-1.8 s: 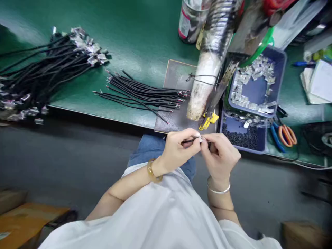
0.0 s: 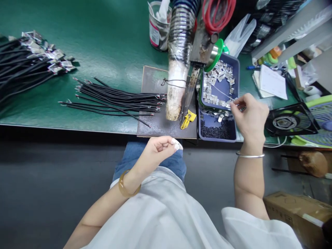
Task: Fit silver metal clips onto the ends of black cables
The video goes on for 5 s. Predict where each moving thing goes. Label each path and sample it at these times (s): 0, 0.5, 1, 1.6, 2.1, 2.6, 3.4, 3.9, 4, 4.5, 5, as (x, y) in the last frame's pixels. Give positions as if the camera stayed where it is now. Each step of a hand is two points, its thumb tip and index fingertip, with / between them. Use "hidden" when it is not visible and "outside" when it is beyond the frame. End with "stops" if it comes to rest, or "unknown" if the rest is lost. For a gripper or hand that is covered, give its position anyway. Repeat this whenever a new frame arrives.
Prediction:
black cable: (165, 146) (164, 146) (152, 143) (162, 139) (167, 138) (167, 137) (168, 132) stops
silver metal clip: hidden hidden (221, 91) (228, 92) (184, 134) (183, 132) (181, 126) stops
thin solder wire: (222, 93) (227, 108) (224, 99) (221, 85) (195, 123) (193, 124) (195, 121) (194, 122) (194, 122) (193, 123) hidden
left hand: (182, 145)/(179, 150) (179, 144)/(178, 147) (166, 139)/(165, 140) (181, 138)/(177, 140) (185, 136)/(179, 141) (182, 134)/(176, 139) (181, 127)/(178, 134) stops
right hand: (232, 106)/(235, 107) (219, 102)/(223, 102) (221, 92)/(228, 90) (228, 91)/(229, 94) (188, 138)/(189, 137) (184, 138)/(185, 137) (183, 132)/(185, 136) (182, 135)/(184, 140) (183, 134)/(184, 139) (182, 136)/(184, 139) (183, 132)/(183, 134)

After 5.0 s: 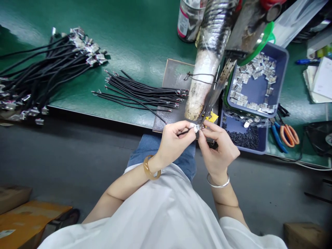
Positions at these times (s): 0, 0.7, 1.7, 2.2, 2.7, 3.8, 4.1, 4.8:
black cable: (183, 132) (183, 133) (184, 128) (184, 129) (184, 130) (189, 142) (183, 143) (182, 138)
silver metal clip: (200, 127) (201, 130) (200, 127) (200, 127) (201, 129) (202, 139) (203, 138) (202, 135)
thin solder wire: hidden hidden (219, 114) (217, 114) (218, 115) (210, 124) (222, 125) (219, 125)
left hand: (198, 130)/(195, 137) (198, 134)/(197, 139) (197, 131)/(199, 134) (197, 131)/(198, 135) (197, 131)/(199, 135) (196, 145)/(198, 146) (194, 142)/(191, 147) (203, 138)/(197, 142)
right hand: (201, 133)/(201, 136) (203, 136)/(203, 138) (201, 136)/(203, 138) (202, 135)/(203, 137) (203, 135)/(205, 140) (205, 135)/(208, 138) (206, 143)/(207, 139) (227, 142)/(237, 136)

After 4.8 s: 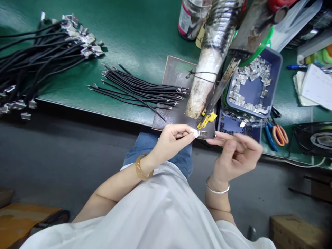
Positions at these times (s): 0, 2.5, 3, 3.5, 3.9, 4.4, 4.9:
black cable: (141, 102) (134, 108) (149, 117) (166, 127) (181, 136) (184, 141) (185, 140)
silver metal clip: hidden hidden hidden hidden (212, 140) (201, 136) (201, 134)
thin solder wire: (219, 123) hidden hidden hidden (218, 122) (210, 121) (210, 121)
left hand: (203, 136)/(197, 140) (152, 106)/(161, 107) unknown

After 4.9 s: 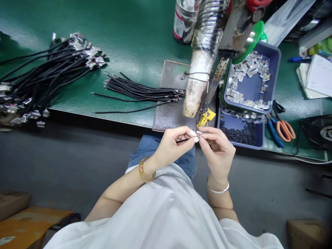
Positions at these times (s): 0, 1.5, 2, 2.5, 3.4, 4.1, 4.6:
black cable: (184, 140) (180, 135) (182, 129) (182, 130) (183, 126) (181, 127) (181, 131)
silver metal clip: (199, 133) (200, 133) (199, 125) (197, 125) (199, 125) (199, 125) (199, 128)
left hand: (202, 139)/(196, 141) (196, 134)/(194, 137) (196, 125)/(194, 132) (195, 126)/(193, 134) (194, 125)/(198, 127) (194, 126)/(199, 127) (194, 129)/(195, 130)
right hand: (199, 139)/(198, 137) (203, 138)/(204, 137) (199, 135)/(200, 138) (197, 137)/(198, 141) (200, 131)/(202, 133) (200, 133)/(200, 135) (200, 134)/(203, 135)

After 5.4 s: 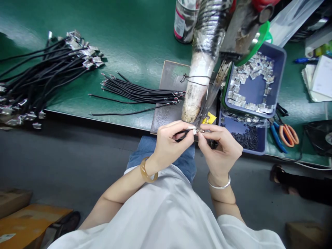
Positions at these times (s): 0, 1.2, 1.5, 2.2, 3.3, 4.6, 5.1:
black cable: (182, 133) (180, 135) (180, 134) (189, 146) (178, 147) (185, 143) (183, 146)
silver metal clip: (200, 130) (199, 132) (201, 129) (200, 141) (191, 143) (205, 138) (204, 139)
thin solder wire: (209, 121) (209, 123) (208, 118) (207, 123) (210, 131) (221, 95) (222, 97)
left hand: (192, 132)/(196, 132) (192, 134)/(198, 135) (192, 131)/(198, 134) (192, 142)/(198, 143) (193, 147)/(194, 150) (200, 145)/(198, 146) (197, 146)/(202, 146)
right hand: (200, 135)/(200, 138) (199, 139)/(202, 141) (199, 137)/(202, 140) (206, 134)/(209, 137) (195, 148)/(194, 146) (226, 129)/(227, 131) (227, 132)/(228, 133)

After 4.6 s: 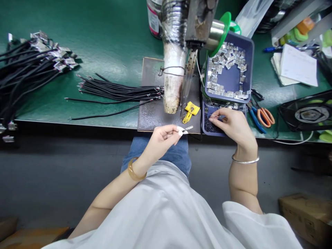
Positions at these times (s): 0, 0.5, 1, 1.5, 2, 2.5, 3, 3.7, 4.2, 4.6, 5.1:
black cable: (171, 136) (170, 139) (169, 139) (170, 139) (168, 141) (164, 131) (166, 128) (164, 127) (163, 146) (183, 151) (166, 149)
silver metal clip: (189, 128) (189, 129) (185, 127) (184, 128) (188, 136) (182, 125) (182, 122) (181, 124) hidden hidden hidden
thin solder wire: (201, 86) (203, 88) (198, 116) (193, 119) (191, 119) (187, 127) (185, 122) (191, 113) (200, 123) (192, 126) (190, 123)
left hand: (185, 135)/(184, 136) (183, 137)/(188, 136) (180, 136)/(184, 136) (179, 136)/(184, 136) (181, 139)/(184, 141) (177, 128)/(180, 130) (177, 123)/(181, 124) (176, 125)/(179, 127) (181, 174)/(179, 180) (186, 182)/(185, 188) (170, 139)/(171, 144)
right hand: (210, 119)/(212, 120) (211, 120)/(213, 122) (201, 132)/(203, 133) (187, 133)/(186, 138) (191, 133)/(187, 130) (190, 131)/(192, 131) (186, 126)/(188, 128) (183, 131)/(183, 132) (196, 147)/(199, 155) (178, 153)/(183, 160) (178, 153)/(179, 158)

